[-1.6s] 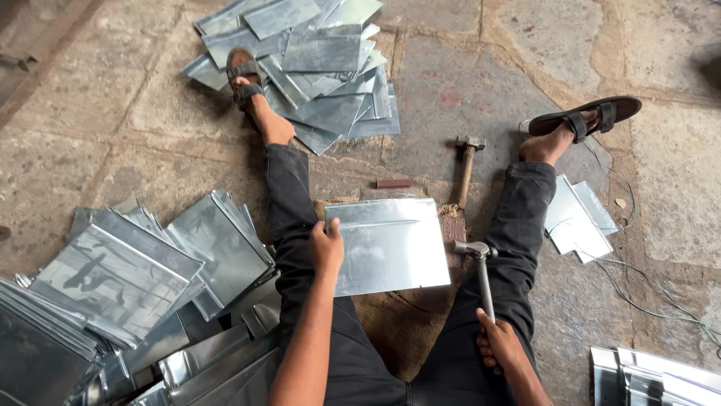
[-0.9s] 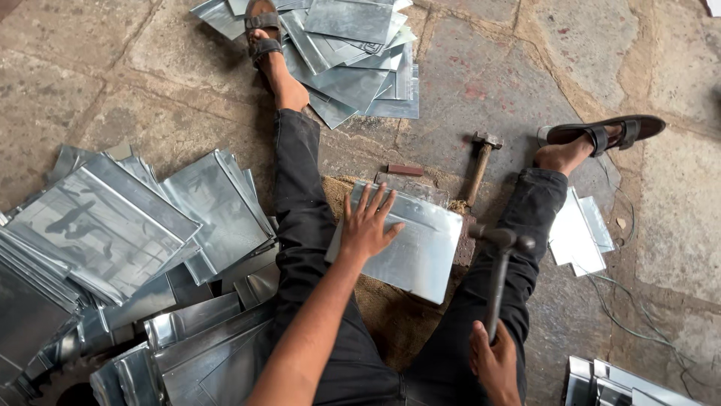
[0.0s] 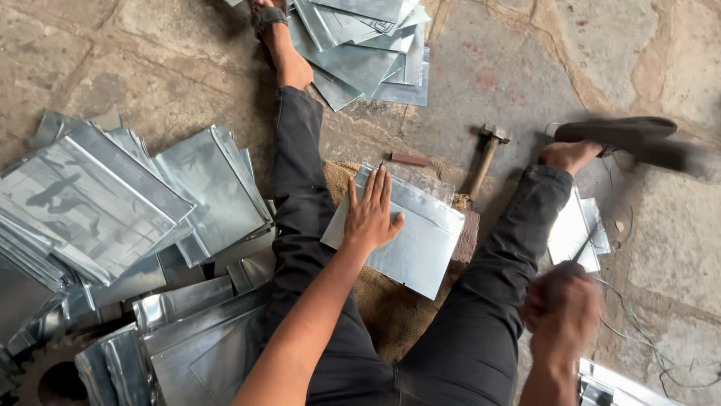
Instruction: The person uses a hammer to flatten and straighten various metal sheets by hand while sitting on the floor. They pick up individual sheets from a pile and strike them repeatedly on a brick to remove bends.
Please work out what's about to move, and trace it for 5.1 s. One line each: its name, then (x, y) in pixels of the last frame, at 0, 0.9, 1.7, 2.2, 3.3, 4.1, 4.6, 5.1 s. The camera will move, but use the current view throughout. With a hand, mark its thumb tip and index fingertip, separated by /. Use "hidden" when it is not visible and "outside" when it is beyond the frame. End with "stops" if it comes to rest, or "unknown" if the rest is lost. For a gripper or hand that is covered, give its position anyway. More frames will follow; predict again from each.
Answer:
ball-peen hammer with metal handle: (614, 203) (468, 227) (488, 275) (647, 263) (465, 202) (456, 228) (644, 336) (627, 249)
galvanized metal sheet with crease: (394, 231) (402, 223) (403, 228) (394, 199) (393, 194) (394, 199) (390, 215) (389, 217)
left hand: (402, 207)/(387, 168) (400, 199)/(367, 170) (419, 202)/(396, 171) (415, 192)/(408, 155) (410, 183)/(411, 154) (410, 192)/(413, 163) (406, 213)/(408, 178) (405, 214)/(408, 182)
right hand: (572, 276)/(552, 279) (475, 263)/(475, 264) (482, 304)/(467, 316) (572, 329)/(552, 317) (474, 245)/(467, 255) (461, 268)/(462, 277) (535, 321)/(516, 299) (546, 294)/(528, 288)

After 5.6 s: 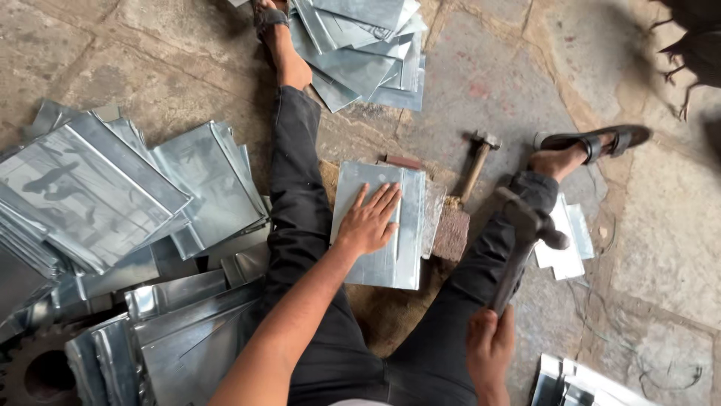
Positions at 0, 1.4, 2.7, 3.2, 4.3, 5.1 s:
ball-peen hammer with metal handle: (516, 262) (466, 257) (605, 340) (501, 221) (439, 232) (462, 255)
galvanized metal sheet with crease: (379, 226) (382, 225) (371, 251) (367, 254) (368, 245) (392, 192)
left hand: (396, 220)/(399, 188) (383, 300)/(388, 247) (344, 293)/(379, 283) (341, 292)/(376, 282) (341, 289)/(375, 278) (377, 248)/(403, 217)
right hand: (490, 307)/(483, 311) (458, 296)/(462, 306) (530, 349)/(509, 318) (491, 277)/(471, 286) (445, 273)/(440, 289) (462, 290)/(450, 307)

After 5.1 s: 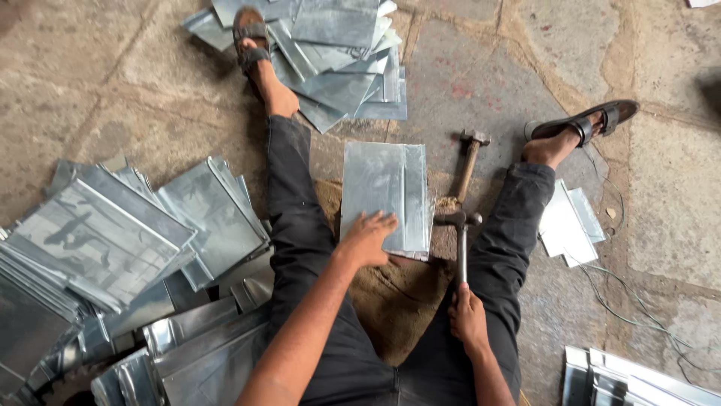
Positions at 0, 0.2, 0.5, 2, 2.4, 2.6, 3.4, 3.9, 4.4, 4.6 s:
ball-peen hammer with metal handle: (461, 250) (458, 255) (477, 260) (461, 257) (451, 263) (425, 266) (442, 281) (442, 280) (449, 268) (478, 251)
galvanized metal sheet with crease: (384, 197) (386, 201) (383, 199) (382, 195) (384, 198) (383, 197) (376, 216) (374, 229) stops
left hand: (376, 253)/(398, 220) (386, 218)/(386, 211) (379, 203)/(369, 183) (376, 196)/(365, 176) (375, 200)/(366, 180) (376, 200)/(367, 179) (371, 222)/(362, 198) (370, 234)/(363, 210) (403, 207)/(404, 185) (400, 207)/(404, 185)
right hand: (465, 285)/(455, 303) (462, 288)/(453, 306) (476, 298)/(464, 311) (457, 270)/(458, 251) (445, 274)/(451, 256) (423, 276)/(428, 262) (435, 285)/(447, 265) (435, 284)/(446, 264) (444, 275)/(456, 253) (478, 270)/(485, 251)

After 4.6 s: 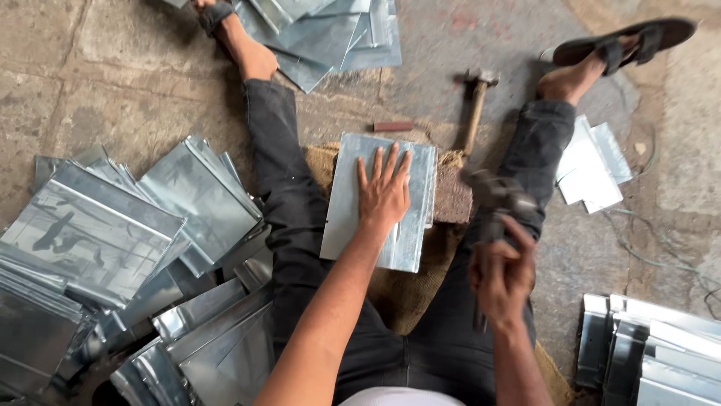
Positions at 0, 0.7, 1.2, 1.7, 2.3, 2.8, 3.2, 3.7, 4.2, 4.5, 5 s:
ball-peen hammer with metal handle: (492, 226) (466, 226) (473, 207) (462, 204) (479, 240) (479, 237) (483, 240) (484, 234) (480, 231) (479, 228) (466, 221)
galvanized metal sheet with crease: (377, 202) (377, 196) (377, 202) (377, 202) (381, 210) (395, 226) (374, 217) (364, 196) (370, 201) (367, 199) (362, 209)
left hand: (405, 177)/(407, 151) (405, 174)/(407, 146) (405, 186)/(404, 154) (401, 183)/(401, 154) (298, 209)/(332, 179) (359, 251)/(372, 248) (332, 170)/(331, 186) (326, 178)/(303, 177) (336, 191)/(300, 180) (337, 207)/(303, 194) (340, 228)/(306, 213)
right hand: (493, 247)/(500, 225) (470, 241)/(469, 221) (471, 230)/(476, 208) (465, 217)/(471, 200) (485, 239)/(479, 229) (487, 235)/(480, 226) (489, 236)/(484, 226) (489, 233)/(482, 224) (487, 229)/(481, 219) (481, 229)/(479, 217) (458, 236)/(477, 210)

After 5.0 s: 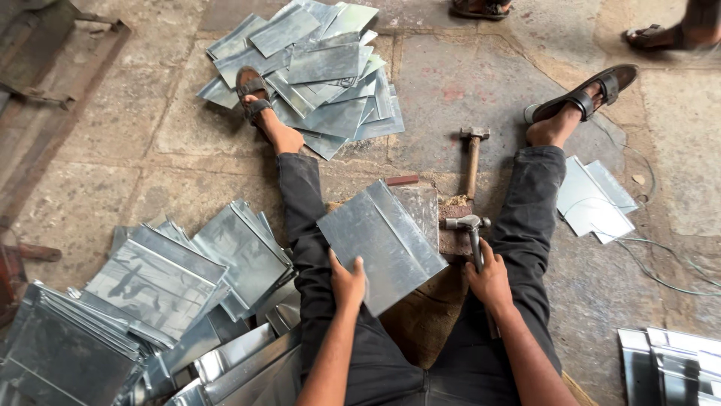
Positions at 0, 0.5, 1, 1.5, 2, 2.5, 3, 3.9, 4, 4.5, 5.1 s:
ball-peen hammer with metal handle: (475, 249) (478, 265) (515, 231) (460, 206) (487, 238) (494, 247) (491, 258) (497, 253) (499, 248) (501, 236) (503, 236)
galvanized metal sheet with crease: (381, 246) (388, 239) (391, 250) (396, 257) (397, 252) (403, 254) (430, 250) (291, 20) stops
galvanized metal sheet with folded edge: (259, 372) (259, 372) (259, 372) (259, 372) (259, 372) (259, 372) (259, 372) (259, 372) (264, 391) (286, 380) (223, 325)
left hand: (360, 259)/(331, 249) (357, 250)/(338, 237) (349, 245)/(343, 236) (351, 246)/(344, 234) (358, 248)/(347, 247) (369, 262)/(350, 246) (374, 243)/(373, 241) (246, 325)/(227, 322) (229, 347)/(205, 349) (239, 353)/(221, 356) (182, 332)/(175, 331)
right hand: (470, 264)/(484, 238) (473, 279)/(464, 282) (517, 275)/(498, 281) (469, 235)/(463, 245) (497, 255)/(484, 272) (499, 266)/(483, 283) (496, 266)/(478, 285) (502, 254)/(483, 274) (502, 254)/(485, 274) (506, 246)/(489, 265) (503, 254)/(486, 269)

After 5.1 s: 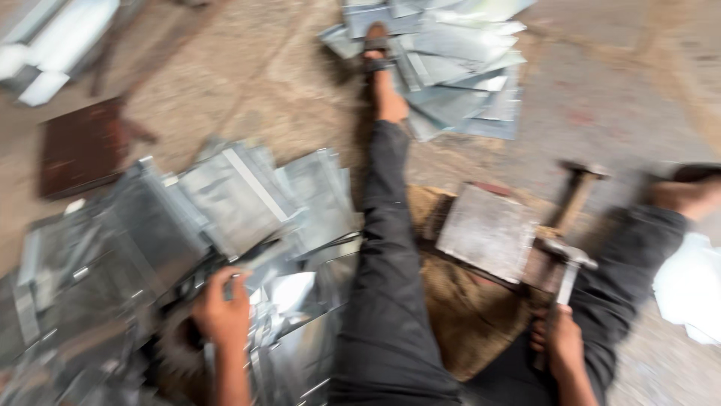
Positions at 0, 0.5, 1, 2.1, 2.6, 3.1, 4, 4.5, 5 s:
ball-peen hammer with metal handle: (566, 284) (550, 282) (552, 277) (550, 284) (547, 284) (557, 286) (530, 292) (512, 294) (504, 294)
galvanized metal sheet with folded edge: (287, 282) (418, 210) (476, 230) (455, 233) (466, 243) (469, 239) (487, 186) stops
left hand: (240, 274)/(235, 271) (347, 207)/(349, 210) (415, 251)/(410, 241) (513, 239)/(524, 226) (408, 226)/(377, 212) (423, 222)/(415, 222) (462, 188)/(433, 191) (436, 180)/(425, 183) (458, 182)/(428, 188)
right hand: (559, 303)/(535, 311) (554, 299)/(531, 311) (554, 297)/(530, 308) (552, 305)/(529, 317) (550, 304)/(528, 316) (551, 303)/(535, 309) (517, 325)/(525, 338) (507, 322)/(506, 338) (503, 323)/(499, 341)

